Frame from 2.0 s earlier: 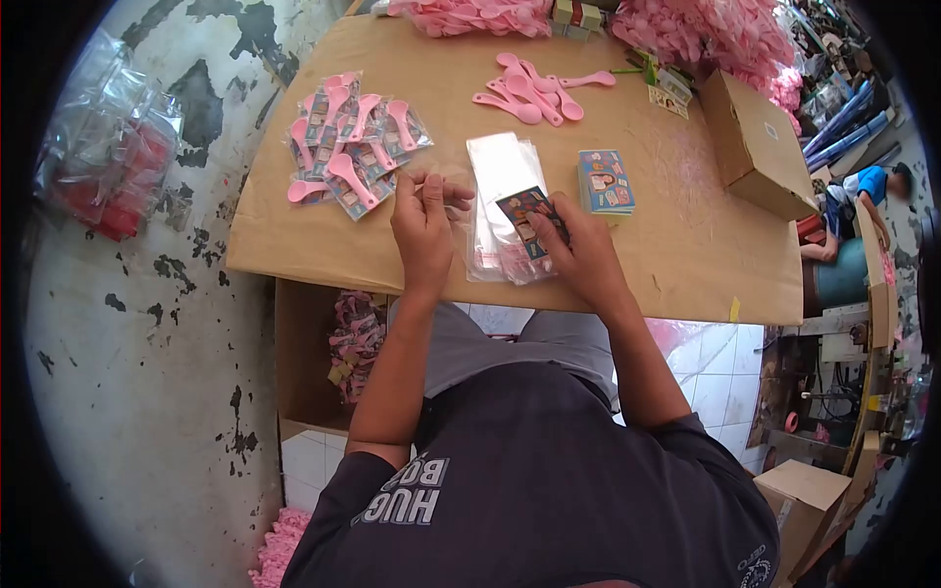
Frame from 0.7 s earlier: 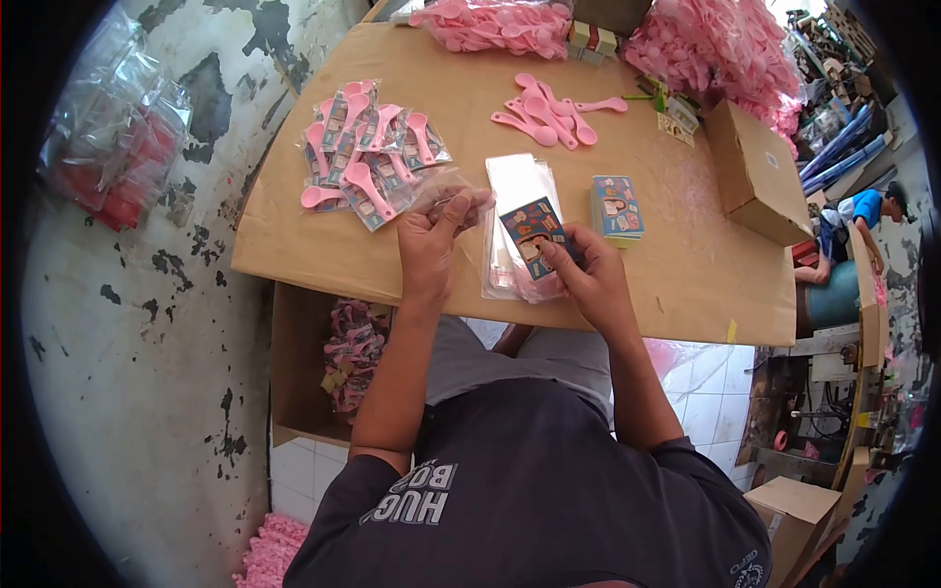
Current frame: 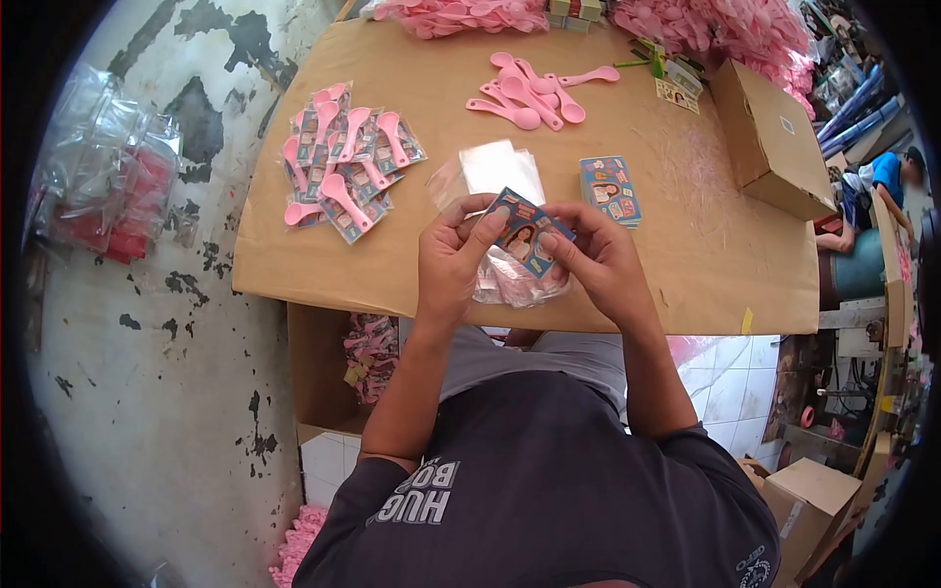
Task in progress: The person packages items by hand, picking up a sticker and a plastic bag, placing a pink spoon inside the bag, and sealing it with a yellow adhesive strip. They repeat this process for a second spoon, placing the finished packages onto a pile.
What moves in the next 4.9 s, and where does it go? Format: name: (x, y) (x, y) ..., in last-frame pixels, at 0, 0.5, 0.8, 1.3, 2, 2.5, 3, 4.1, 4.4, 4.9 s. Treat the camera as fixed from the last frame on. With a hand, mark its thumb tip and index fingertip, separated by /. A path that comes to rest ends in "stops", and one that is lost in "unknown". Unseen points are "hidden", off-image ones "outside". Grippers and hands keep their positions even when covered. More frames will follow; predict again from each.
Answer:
blue picture card: (523, 231) (510, 213) (495, 233) (483, 251) (393, 234) (385, 246) (386, 241) (434, 239) (456, 252) (439, 247)
clear plastic bag: (473, 198) (517, 224) (504, 240) (506, 261) (411, 248) (399, 255) (400, 250) (458, 253) (477, 262) (451, 259)
pink plastic spoon: (594, 75) (594, 75) (594, 75) (594, 75) (594, 75) (580, 78) (587, 81) (469, 262) (451, 237) (431, 232)
left hand: (495, 211)/(501, 195) (532, 227)/(535, 203) (497, 219)/(481, 165) (473, 219)/(475, 150) (381, 206)/(404, 181) (370, 219)/(394, 198) (374, 217)/(398, 198) (393, 221)/(432, 182) (421, 224)/(467, 195) (410, 210)/(453, 191)
right hand: (545, 235)/(541, 219) (552, 221)/(555, 209) (532, 233)/(527, 229) (517, 254)/(541, 250) (490, 279)/(484, 269) (582, 74)/(580, 65) (604, 97)/(602, 82) (526, 292)/(512, 266) (513, 274)/(536, 258) (525, 288)/(504, 267)

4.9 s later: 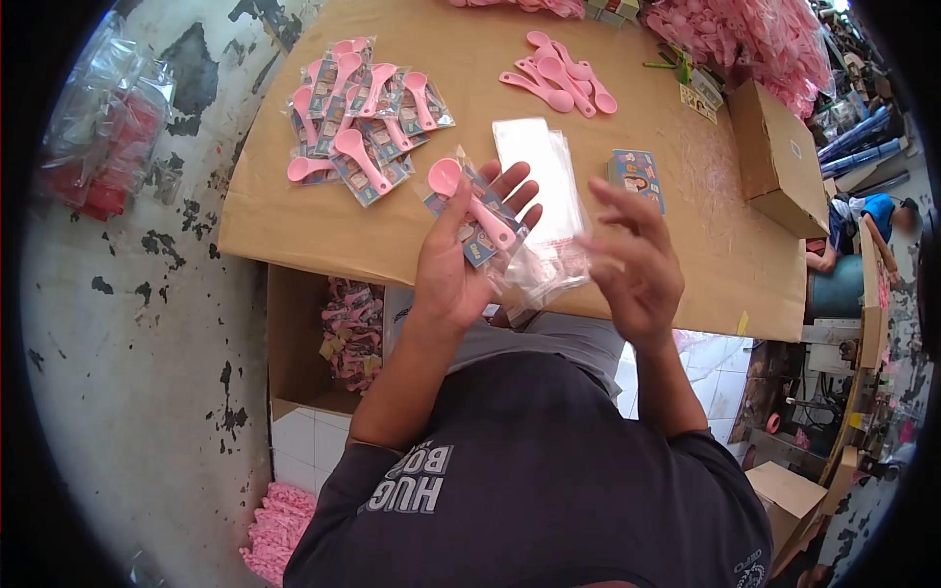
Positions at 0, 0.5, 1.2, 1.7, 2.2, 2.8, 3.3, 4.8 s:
blue picture card: (476, 218) (530, 250) (541, 279) (555, 293) (539, 276) (542, 277) (557, 288) (405, 136)
clear plastic bag: (488, 232) (549, 246) (543, 259) (562, 265) (540, 271) (543, 271) (557, 286) (405, 134)
pink plastic spoon: (470, 201) hidden hidden hidden hidden hidden hidden (401, 129)
left hand: (452, 175)/(496, 161) (512, 191)/(557, 185) (563, 242)/(549, 193) (574, 273)/(573, 212) (562, 244)/(561, 226) (531, 249)/(540, 234) (524, 246)/(535, 252) (395, 175)/(408, 133)
right hand: (577, 270)/(567, 247) (589, 266)/(584, 243) (595, 220)/(607, 189) (595, 217)/(599, 203) (698, 220)/(698, 229) (586, 242)/(574, 233) (612, 261)/(602, 265) (754, 189)/(768, 171)

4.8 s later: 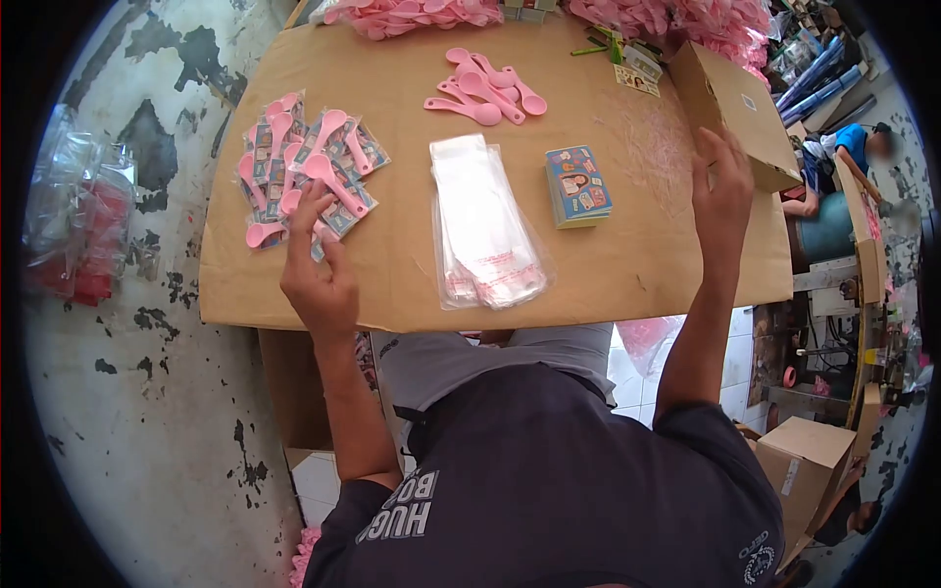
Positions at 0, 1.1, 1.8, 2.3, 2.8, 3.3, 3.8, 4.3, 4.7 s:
blue picture card: (578, 184) (578, 184) (578, 184) (606, 168) (591, 173) (492, 227) (500, 245) (512, 261) (506, 265)
clear plastic bag: hidden hidden hidden (439, 193) (422, 183) (355, 233) (391, 256) (428, 274) (452, 283)
left hand: (330, 231)/(331, 190) (621, 242)/(689, 245) (515, 250)/(515, 242) (461, 217)/(433, 229) (441, 216)/(435, 211) (360, 210)/(366, 198) (423, 220)/(424, 207) (469, 227)/(470, 211) (487, 247)/(484, 229)
right hand: (703, 157)/(716, 134) (751, 216)/(754, 183) (635, 180)/(647, 167) (599, 168)/(605, 176) (597, 181)/(582, 180) (508, 233)/(510, 231) (507, 246)/(503, 246) (516, 259)/(511, 262) (516, 262)/(511, 265)

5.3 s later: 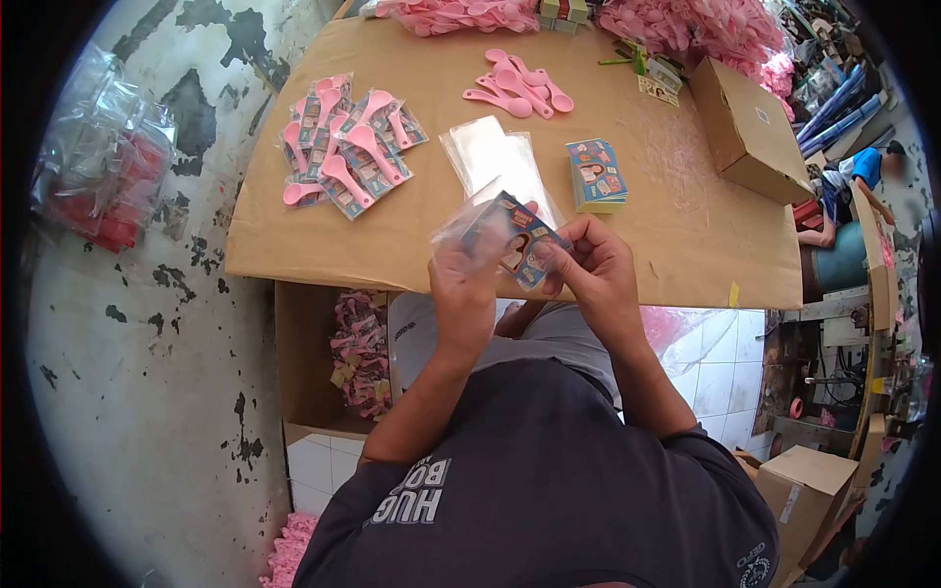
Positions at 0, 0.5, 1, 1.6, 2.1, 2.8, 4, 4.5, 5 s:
blue picture card: (518, 241) (532, 255) (517, 225) (439, 184) (381, 209) (403, 214) (495, 189) (474, 191) (533, 207)
clear plastic bag: (485, 231) (541, 262) (537, 241) (453, 196) (397, 219) (416, 223) (509, 206) (482, 209) (535, 203)
pink plastic spoon: (520, 90) (520, 90) (520, 90) (520, 90) (520, 90) (526, 102) (485, 180) (470, 183) hidden
left hand: (499, 218)/(514, 198) (530, 246)/(535, 212) (512, 192)/(514, 145) (438, 152)/(453, 139) (355, 184)/(380, 166) (373, 195)/(401, 169) (469, 158)/(492, 142) (458, 154)/(492, 141) (484, 172)/(519, 163)
right hand: (547, 242)/(554, 243) (555, 248)/(554, 230) (534, 223)/(554, 234) (511, 239)/(514, 226) (527, 96)/(532, 88) (542, 115)/(554, 111) (533, 218)/(552, 205) (564, 211)/(554, 191) (547, 217)/(542, 159)

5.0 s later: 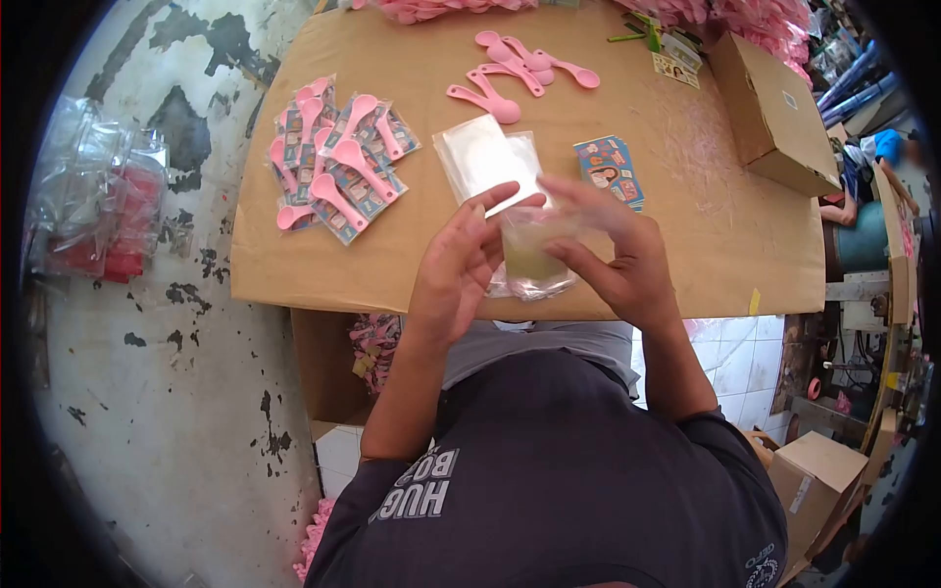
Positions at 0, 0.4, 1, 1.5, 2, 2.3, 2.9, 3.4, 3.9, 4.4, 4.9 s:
blue picture card: (532, 250) (521, 271) (541, 296) (524, 280) (524, 271) (530, 281) (544, 283) (400, 201) (394, 206) stops
clear plastic bag: (535, 240) (526, 247) (543, 266) (524, 274) (524, 267) (533, 277) (544, 281) (401, 198) (394, 205) stops
clear plastic bag: hidden hidden hidden hidden hidden hidden hidden hidden (489, 220) (464, 231) (406, 256)
left hand: (475, 208)/(517, 185) (528, 235)/(521, 191) (545, 277)/(533, 206) (531, 250)/(534, 228) (499, 244)/(507, 229) (494, 259)/(500, 246) (522, 264)/(505, 227) (386, 229)/(368, 202) (430, 251)/(433, 218) (479, 220)/(501, 226) (455, 235)/(462, 215)
right hand: (547, 261)/(541, 195) (570, 222)/(584, 176) (563, 213)/(563, 199) (694, 190)/(701, 189) (549, 237)/(538, 229) (561, 237)/(546, 240) (569, 257)/(584, 217) (540, 242)/(546, 204) (519, 232)/(519, 213) (517, 279)/(516, 266) (615, 167)/(636, 173)

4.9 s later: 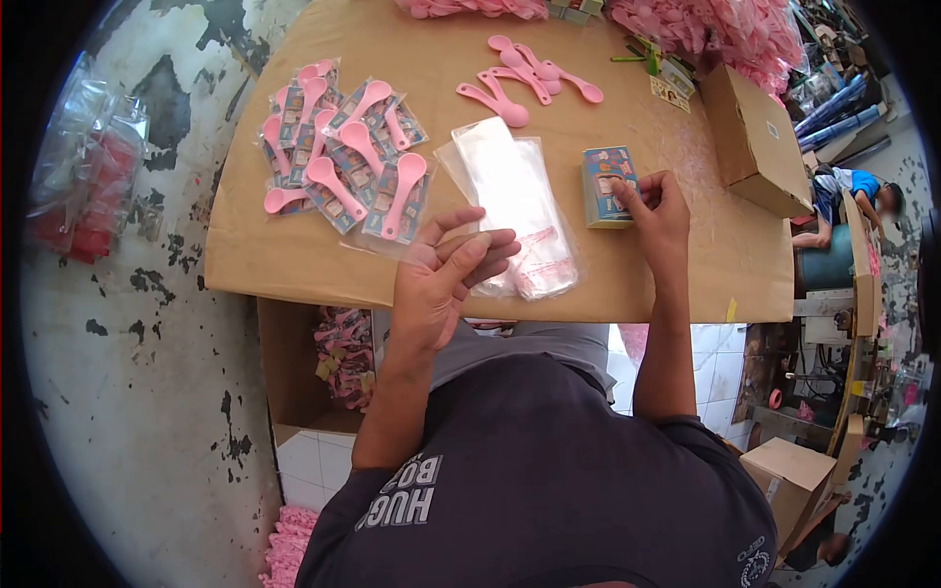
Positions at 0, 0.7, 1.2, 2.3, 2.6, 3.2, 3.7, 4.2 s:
blue picture card: (612, 184) (606, 217) (552, 245) (512, 232) (493, 267) (456, 232) (389, 224) (427, 270)
clear plastic bag: (419, 247) (426, 234) (429, 246) (518, 245) (509, 279) (482, 255) (414, 248) (445, 294)
pink plastic spoon: (578, 84) (578, 84) (578, 84) (578, 84) (578, 84) (578, 84) (578, 84) (564, 65)
left hand: (475, 229)/(478, 210) (474, 208)/(477, 186) (483, 215)/(487, 190) (529, 231)/(523, 188) (470, 214)/(464, 154) (475, 216)/(499, 171) (359, 196)/(387, 165) (383, 240)/(413, 218)
right hand: (619, 178)/(635, 186) (628, 214)/(616, 211) (578, 245)/(570, 238) (543, 249)/(531, 242) (521, 273)/(531, 277) (497, 255)/(518, 221) (582, 133)/(580, 118) (565, 72)/(557, 54)

